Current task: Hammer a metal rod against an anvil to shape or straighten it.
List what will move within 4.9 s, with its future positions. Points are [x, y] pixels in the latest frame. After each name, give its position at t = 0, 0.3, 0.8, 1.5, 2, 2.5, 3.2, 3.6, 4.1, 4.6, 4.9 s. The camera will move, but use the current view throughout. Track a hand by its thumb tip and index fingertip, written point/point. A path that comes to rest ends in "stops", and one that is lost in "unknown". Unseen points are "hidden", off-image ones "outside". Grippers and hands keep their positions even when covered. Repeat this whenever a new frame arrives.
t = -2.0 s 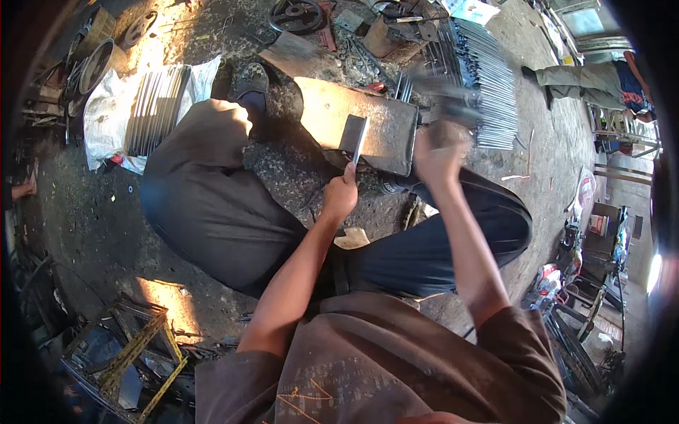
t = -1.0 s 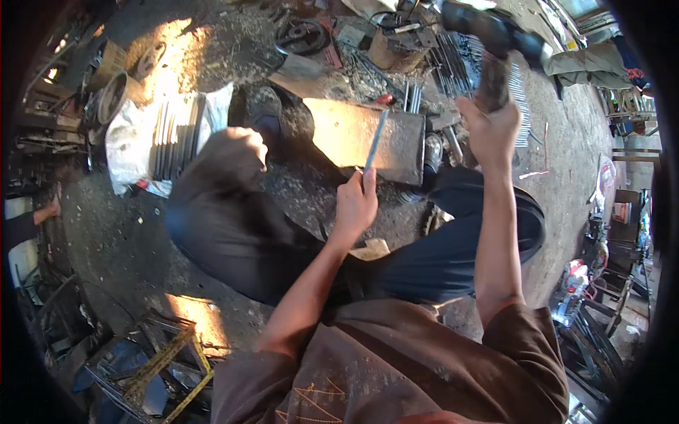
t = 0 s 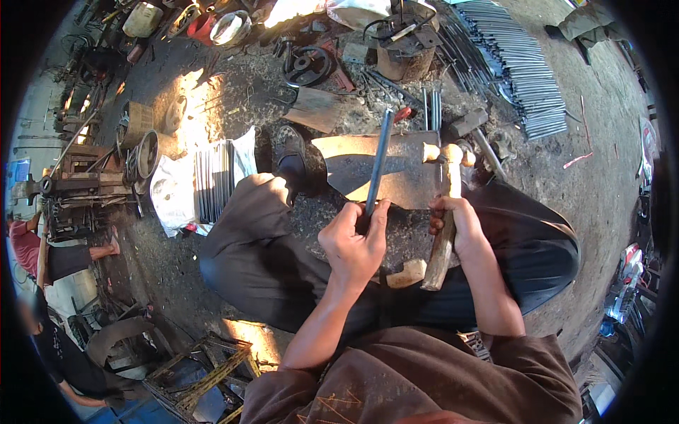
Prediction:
dark metal rod: [370, 204] [357, 193] [358, 202] [351, 204] [340, 200] [339, 201] [346, 203] [347, 207] [349, 206] [352, 206] [362, 197]
wooden-handled ball-peen hammer: [450, 201] [443, 196] [434, 189] [436, 176] [432, 194] [486, 151] [415, 181] [502, 141] [474, 137] [464, 133] [429, 179]
left hand: [384, 205]/[371, 219] [367, 192]/[358, 191] [359, 206]/[354, 201] [358, 205]/[354, 208] [344, 203]/[337, 203] [341, 209]/[346, 205] [352, 205]/[349, 207] [356, 208]/[347, 210] [355, 206]/[345, 214] [358, 208]/[358, 206] [363, 197]/[353, 213]
right hand: [435, 202]/[439, 205] [430, 198]/[433, 201] [428, 188]/[428, 193] [422, 193]/[427, 186] [411, 212]/[414, 206] [415, 188]/[424, 183] [410, 202]/[413, 199] [425, 178]/[429, 175] [425, 178]/[434, 166] [434, 179]/[442, 166] [431, 194]/[436, 187]

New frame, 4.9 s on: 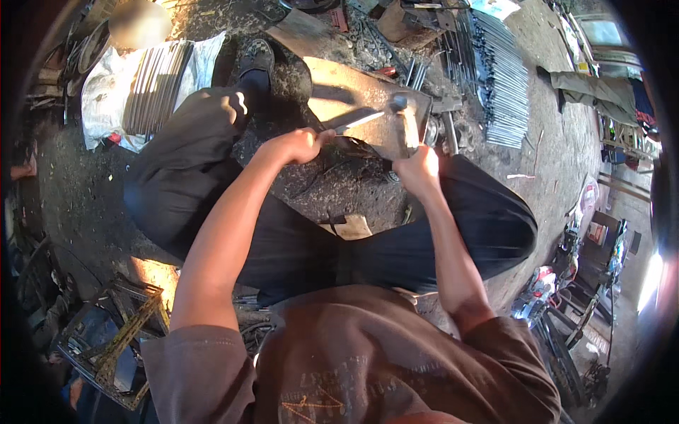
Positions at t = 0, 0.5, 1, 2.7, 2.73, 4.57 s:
wooden-handled ball-peen hammer: [410, 135] [460, 131] [562, 147] [483, 116] [438, 118] [438, 132]
left hand: [327, 135]/[306, 152] [324, 131]/[304, 149] [326, 128]/[305, 151] [326, 125]/[305, 148] [326, 125]/[306, 148] [311, 142]/[317, 135]
right hand: [409, 149]/[413, 144] [426, 141]/[433, 135] [472, 127]/[477, 112] [444, 128]/[450, 119] [426, 139]/[435, 130] [403, 149]/[405, 141]

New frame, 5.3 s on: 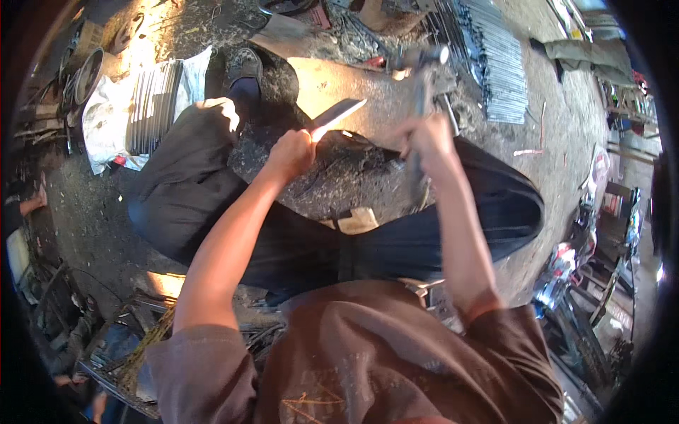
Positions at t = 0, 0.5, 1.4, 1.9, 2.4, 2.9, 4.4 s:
dark metal rod: [313, 137] [318, 133] [316, 132] [322, 131] [321, 130] [322, 130] [325, 121]
wooden-handled ball-peen hammer: [423, 106] [408, 126] [586, 99] [568, 71] [509, 27] [457, 67] [409, 119]
left hand: [317, 139]/[305, 144] [320, 138]/[306, 138] [329, 128]/[316, 140] [328, 126]/[317, 137] [332, 126]/[315, 144] [327, 122]/[317, 128] [323, 111]/[318, 129]
right hand: [402, 129]/[403, 130] [390, 152]/[392, 146] [531, 84]/[522, 68] [501, 60]/[507, 46] [463, 60]/[453, 58] [426, 102]/[429, 98] [399, 143]/[408, 136]

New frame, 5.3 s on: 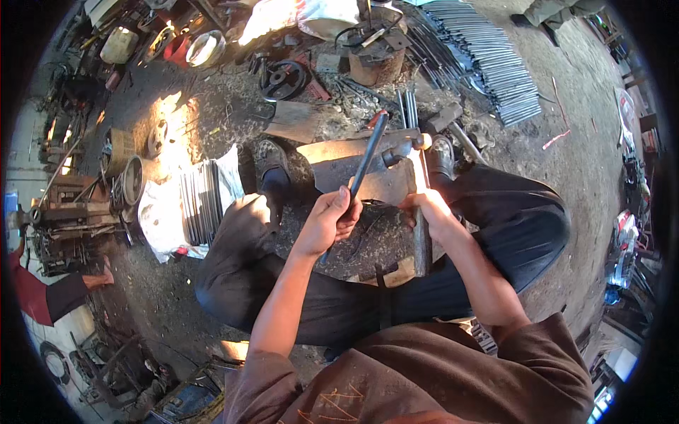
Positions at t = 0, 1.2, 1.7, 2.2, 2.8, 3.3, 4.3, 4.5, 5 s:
dark metal rod: [351, 194] [338, 221] [338, 212] [343, 213] [344, 206] [347, 206] [343, 207] [341, 209] [343, 202]
wooden-handled ball-peen hammer: [419, 185] [420, 175] [412, 182] [409, 190] [423, 175] [419, 176] [480, 131] [416, 149] [418, 159]
left hand: [341, 187]/[350, 221] [346, 220]/[332, 226] [341, 211]/[333, 223] [344, 214]/[344, 215] [349, 207]/[347, 214] [346, 209]/[345, 210] [343, 208]/[343, 203] [343, 201]/[343, 210] [340, 192]/[343, 211]
right hand: [405, 201]/[403, 205] [407, 202]/[408, 194] [401, 210]/[409, 196] [409, 212]/[412, 201] [420, 203]/[420, 198] [420, 192]/[423, 180] [423, 158]/[427, 152] [410, 173]/[416, 167] [408, 187]/[418, 179]

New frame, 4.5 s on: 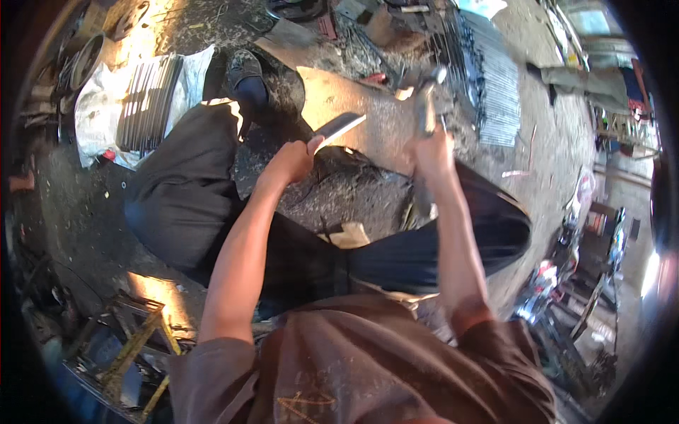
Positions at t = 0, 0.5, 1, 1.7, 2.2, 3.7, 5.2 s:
dark metal rod: [313, 149] [318, 143] [320, 147] [351, 127] [339, 128] [310, 152] [315, 155]
wooden-handled ball-peen hammer: [426, 122] [421, 131] [408, 143] [401, 149] [409, 151] [428, 152] [558, 168]
left hand: [322, 141]/[312, 151] [323, 131]/[312, 152] [323, 134]/[318, 146] [349, 125]/[344, 155] [337, 120]/[342, 141] [322, 151]/[319, 151] [323, 154]/[319, 152]
right hand: [411, 140]/[417, 138] [400, 153]/[411, 150] [405, 160]/[412, 155] [387, 169]/[395, 161] [391, 166]/[389, 163] [384, 186]/[397, 170] [506, 174]/[503, 160]

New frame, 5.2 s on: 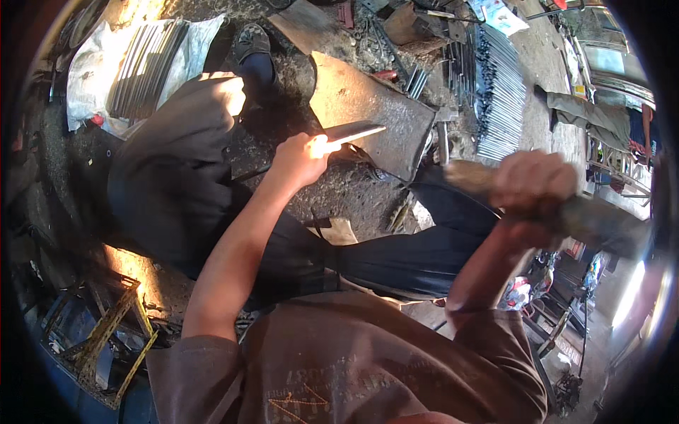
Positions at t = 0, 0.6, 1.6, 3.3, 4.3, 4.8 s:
dark metal rod: [318, 146] [317, 143] [314, 137] [175, 161] [487, 79] [485, 148]
wooden-handled ball-peen hammer: [568, 210] [513, 194] [578, 228] [393, 162] [391, 164] [384, 163]
left hand: [327, 147]/[323, 144] [333, 144]/[321, 141] [331, 141]/[317, 138] [187, 163]/[184, 152] [492, 89]/[477, 81] [491, 144]/[479, 155]
right hand: [521, 206]/[519, 192] [439, 218]/[454, 199] [535, 250]/[542, 228] [376, 181]/[379, 173] [365, 183]/[370, 181] [357, 183]/[366, 181]

